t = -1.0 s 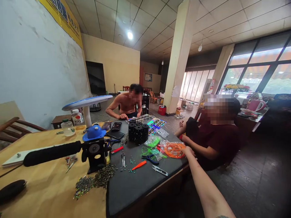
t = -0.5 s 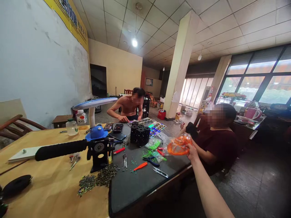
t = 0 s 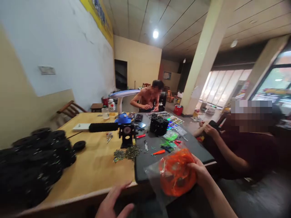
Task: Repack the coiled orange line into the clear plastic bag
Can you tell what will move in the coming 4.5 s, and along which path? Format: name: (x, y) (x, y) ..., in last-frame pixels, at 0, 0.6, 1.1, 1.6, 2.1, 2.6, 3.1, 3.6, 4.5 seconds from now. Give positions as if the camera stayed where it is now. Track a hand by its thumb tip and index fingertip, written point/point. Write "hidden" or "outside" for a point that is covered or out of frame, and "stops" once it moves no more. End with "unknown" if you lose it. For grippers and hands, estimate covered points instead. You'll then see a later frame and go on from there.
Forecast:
coiled orange line: (177, 173) (141, 195) (141, 200) (138, 196) (139, 194) (140, 184) (172, 164) (168, 172) (160, 191)
clear plastic bag: (170, 177) (138, 197) (139, 198) (138, 195) (136, 191) (126, 187) (99, 191) (110, 173) (106, 169)
right hand: (187, 166)/(183, 155) (151, 185)/(148, 167) (157, 176)/(149, 181) (152, 201)/(146, 191) (143, 196)/(146, 196) (148, 177)/(145, 181) (170, 158)/(168, 158) unknown

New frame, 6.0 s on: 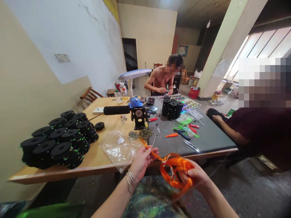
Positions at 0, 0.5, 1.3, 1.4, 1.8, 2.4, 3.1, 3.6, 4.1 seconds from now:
coiled orange line: (176, 172) (175, 172) (172, 165) (171, 164) (166, 159) (160, 143) (159, 147) (154, 149) (147, 147)
left hand: (152, 148)/(151, 148) (168, 171)/(163, 156) (168, 166)/(166, 155) (165, 161)/(166, 156) (157, 149)/(161, 147) (168, 138)/(162, 133) (170, 140)/(161, 134) (162, 135)/(157, 135) (155, 136)/(150, 135)
right hand: (187, 174)/(174, 165) (185, 172)/(171, 165) (178, 161)/(168, 153) (178, 160)/(168, 152) (180, 153)/(171, 152) (183, 153)/(177, 149) (166, 156)/(169, 151) (172, 150)/(172, 156) (168, 148)/(170, 153)

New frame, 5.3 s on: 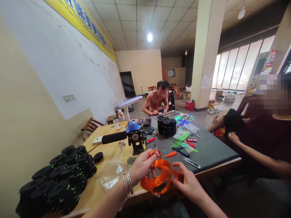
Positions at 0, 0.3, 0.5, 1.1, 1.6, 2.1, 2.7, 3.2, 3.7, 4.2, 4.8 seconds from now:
coiled orange line: (156, 176) (155, 187) (157, 184) (161, 187) (166, 184) (157, 182) (156, 185) (154, 179) (154, 176) (153, 187) (155, 195)
left hand: (160, 154)/(159, 158) (161, 159)/(161, 167) (161, 159)/(160, 167) (158, 161)/(156, 167) (149, 175)/(145, 176) (164, 165)/(157, 168) (158, 165)/(156, 169) (156, 160)/(153, 161) (158, 160)/(154, 159) (161, 165)/(162, 169) (164, 175)/(161, 184)
right hand: (173, 179)/(172, 168) (170, 185)/(168, 169) (167, 183)/(165, 169) (168, 177)/(167, 179) (170, 172)/(171, 173) (173, 168)/(169, 158) (178, 175)/(179, 178) (178, 195)/(179, 205) outside/(160, 207) (168, 174)/(169, 184) (178, 167)/(182, 177)

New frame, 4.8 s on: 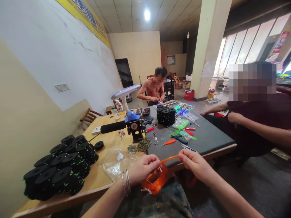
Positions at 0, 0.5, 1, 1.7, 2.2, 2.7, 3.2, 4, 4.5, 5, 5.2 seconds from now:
coiled orange line: (155, 179) (152, 178) (149, 177) (151, 164) (145, 159) (136, 162) (136, 159) (148, 157) (156, 163) (141, 172) (143, 177)
left hand: (163, 161)/(160, 169) (160, 160)/(156, 166) (158, 159)/(157, 162) (165, 153)/(161, 153) (159, 152)/(154, 152) (151, 146)/(142, 154) (154, 143)/(144, 151) (161, 147)/(152, 154) (172, 150)/(162, 158) (145, 145)/(144, 146) (134, 151)/(137, 154)
right hand: (178, 154)/(181, 162) (189, 150)/(191, 159) (192, 158)/(194, 165) (176, 168)/(177, 169) (182, 161)/(187, 167) (192, 164)/(192, 170) (198, 176)/(199, 183) (193, 177)/(198, 182) (168, 165)/(156, 146) (144, 160)/(146, 161) (142, 160)/(145, 164)

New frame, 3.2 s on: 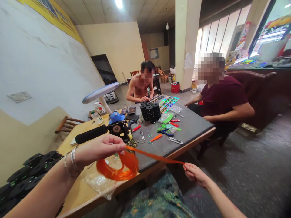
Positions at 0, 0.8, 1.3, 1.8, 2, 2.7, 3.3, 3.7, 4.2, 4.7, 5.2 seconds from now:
coiled orange line: (117, 164) (121, 164) (130, 168) (120, 179) (124, 183) (125, 194) (122, 198) (125, 196) (125, 198) (123, 195) (125, 191)
left hand: (128, 145)/(121, 156) (134, 149)/(128, 158) (145, 151)/(137, 160) (120, 150)/(123, 150) (112, 157)/(119, 158) (115, 174)/(117, 175) (118, 176)/(117, 177) (116, 174)/(115, 176) (116, 175)/(119, 176) (119, 178)/(120, 177) (119, 171)/(117, 176)
right hand: (184, 164)/(186, 170) (182, 165)/(185, 169) (143, 167)/(134, 148) (121, 165)/(127, 165) (120, 166)/(127, 168) (115, 175)/(121, 179) (117, 174)/(120, 179) (124, 171)/(122, 172) (125, 170)/(125, 173) (123, 167)/(125, 170) (122, 168)/(128, 174)

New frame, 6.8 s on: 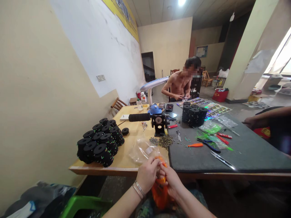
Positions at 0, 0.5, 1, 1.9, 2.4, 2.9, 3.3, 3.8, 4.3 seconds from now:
coiled orange line: (161, 185) (159, 178) (158, 181) (160, 196) (157, 200) (155, 199) (156, 194) (161, 185) (161, 184)
left hand: (157, 166)/(161, 163) (153, 171)/(151, 173) (154, 176)/(154, 170) (150, 175)/(152, 172) (154, 172)/(155, 172) (154, 172)/(154, 170) (153, 185)/(156, 177) (152, 193)/(157, 192) (155, 191)/(161, 175)
right hand: (159, 163)/(161, 168) (160, 159)/(163, 164) (157, 160)/(158, 165) (158, 175)/(157, 179) (152, 194)/(151, 185) (148, 204)/(146, 191) (151, 186)/(150, 184) (155, 173)/(155, 177) (156, 171)/(154, 170)

